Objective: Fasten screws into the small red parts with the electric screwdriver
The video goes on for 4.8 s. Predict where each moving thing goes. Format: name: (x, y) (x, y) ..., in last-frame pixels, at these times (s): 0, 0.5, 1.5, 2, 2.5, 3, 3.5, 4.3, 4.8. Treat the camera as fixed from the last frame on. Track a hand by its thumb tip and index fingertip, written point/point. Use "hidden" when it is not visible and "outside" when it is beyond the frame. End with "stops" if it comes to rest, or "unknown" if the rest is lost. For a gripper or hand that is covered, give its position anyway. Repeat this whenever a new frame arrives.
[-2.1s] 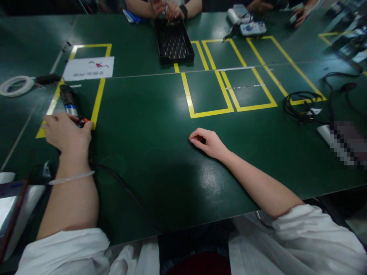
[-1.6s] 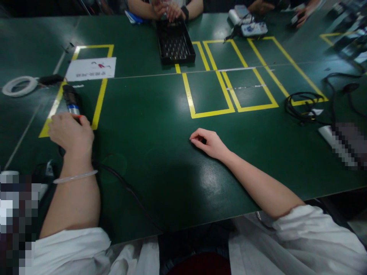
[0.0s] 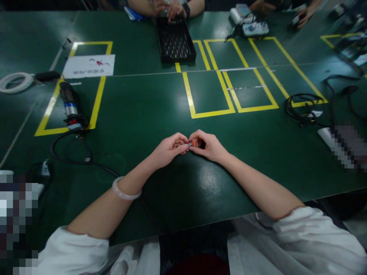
black corded electric screwdriver with blue band: (69, 105) (69, 105) (69, 105) (68, 105) (99, 102) (175, 115) (186, 120) (189, 121) (179, 117)
small red switch part: (192, 144) (189, 143) (188, 142) (189, 142) (188, 143) (189, 141) (189, 143) (186, 141) (176, 137)
left hand: (190, 147)/(188, 144) (190, 148)/(188, 143) (150, 123)/(147, 114) (93, 127)/(73, 124) (120, 126)/(107, 119) (175, 142)/(172, 123) (184, 149)/(184, 128) (189, 146)/(183, 127) (177, 139)/(173, 121)
right hand: (189, 148)/(190, 143) (191, 144)/(192, 143) (190, 145)/(191, 141) (190, 146)/(191, 142) (190, 146)/(190, 142) (190, 145)/(192, 141) (190, 147)/(190, 145) (191, 143)/(188, 144) (193, 142)/(189, 139)

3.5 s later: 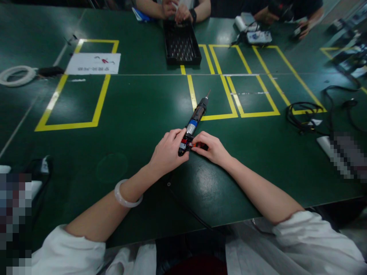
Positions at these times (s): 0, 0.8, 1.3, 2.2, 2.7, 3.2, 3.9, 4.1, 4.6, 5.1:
black corded electric screwdriver with blue band: (193, 123) (196, 123) (186, 119) (111, 110) (68, 105) (68, 106) (66, 108) (73, 101) stops
small red switch part: (192, 145) (189, 143) (179, 139) (115, 127) (74, 119) (74, 120) (65, 117) (77, 106) (191, 148) (192, 146)
left hand: (186, 150)/(187, 130) (192, 148)/(186, 129) (180, 141)/(177, 122) unknown

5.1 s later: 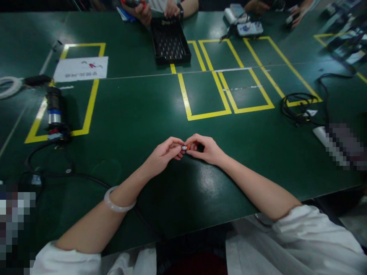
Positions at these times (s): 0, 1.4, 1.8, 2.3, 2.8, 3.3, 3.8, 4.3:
black corded electric screwdriver with blue band: (54, 112) (54, 112) (54, 112) (53, 113) (73, 110) (156, 112) (182, 119) (184, 118)
small red switch part: (185, 147) (185, 149) (185, 146) (185, 146) (184, 146) (186, 142) stops
left hand: (183, 148)/(184, 146) (184, 152)/(183, 149) (160, 135)/(161, 128) (82, 131)/(55, 126) (100, 130)/(77, 119) (162, 140)/(155, 120) (184, 146)/(182, 127) (183, 146)/(181, 126)
right hand: (187, 153)/(185, 147) (186, 155)/(186, 145) (187, 150)/(188, 146) (187, 151)/(187, 146) (187, 149)/(186, 145) (188, 145)/(187, 140) (192, 143)/(192, 140) (192, 144)/(190, 144)

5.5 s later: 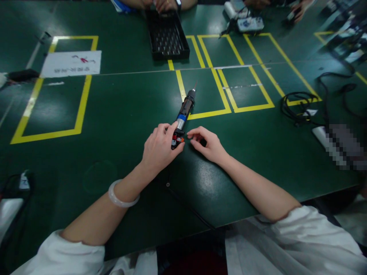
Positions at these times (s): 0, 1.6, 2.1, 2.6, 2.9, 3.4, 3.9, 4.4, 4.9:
black corded electric screwdriver with blue band: (182, 118) (41, 106) stops
small red switch part: (180, 140) hidden (188, 144) (188, 145) (189, 143) (189, 139) (188, 141) stops
right hand: (192, 142)/(187, 137) (190, 142)/(188, 142) (187, 153)/(185, 142) (187, 150)/(186, 144) (188, 148)/(187, 143) (188, 144)/(187, 140) (190, 140)/(190, 141) (188, 146)/(189, 137) (188, 148)/(187, 140)

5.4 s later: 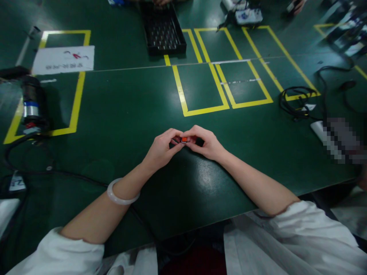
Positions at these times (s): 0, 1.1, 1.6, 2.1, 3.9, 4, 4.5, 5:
black corded electric screwdriver with blue band: (31, 104) (31, 104) (31, 104) (31, 104) (52, 102) (68, 100) (166, 110) (181, 117)
left hand: (184, 144)/(186, 140) (184, 142)/(188, 132) (182, 143)/(187, 132) (180, 142)/(186, 127) (93, 121)/(57, 112) (103, 122)/(69, 112) (167, 143)/(161, 120) (180, 150)/(175, 127)
right hand: (187, 144)/(181, 139) (188, 137)/(190, 137) (189, 143)/(184, 134) (189, 142)/(185, 134) (188, 141)/(187, 137) (188, 141)/(187, 137) (189, 141)/(189, 137) (188, 143)/(186, 138)

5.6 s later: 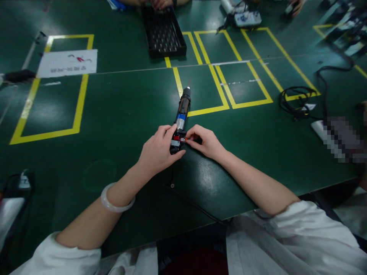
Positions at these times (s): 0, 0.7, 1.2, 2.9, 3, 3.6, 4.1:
black corded electric screwdriver with blue band: (182, 117) (181, 118) (178, 116) (65, 101) stops
small red switch part: (184, 140) (183, 140) (176, 138) (76, 118) (90, 121) (181, 141) (184, 147)
left hand: (182, 150)/(176, 126) (184, 144)/(176, 125) (177, 142)/(173, 121) (88, 119)/(70, 117) unknown
right hand: (187, 141)/(187, 141) (187, 140)/(187, 143) (188, 140)/(187, 141) (189, 139)/(187, 142) (189, 139)/(187, 142) (187, 142)/(185, 140) (185, 151)/(183, 147)

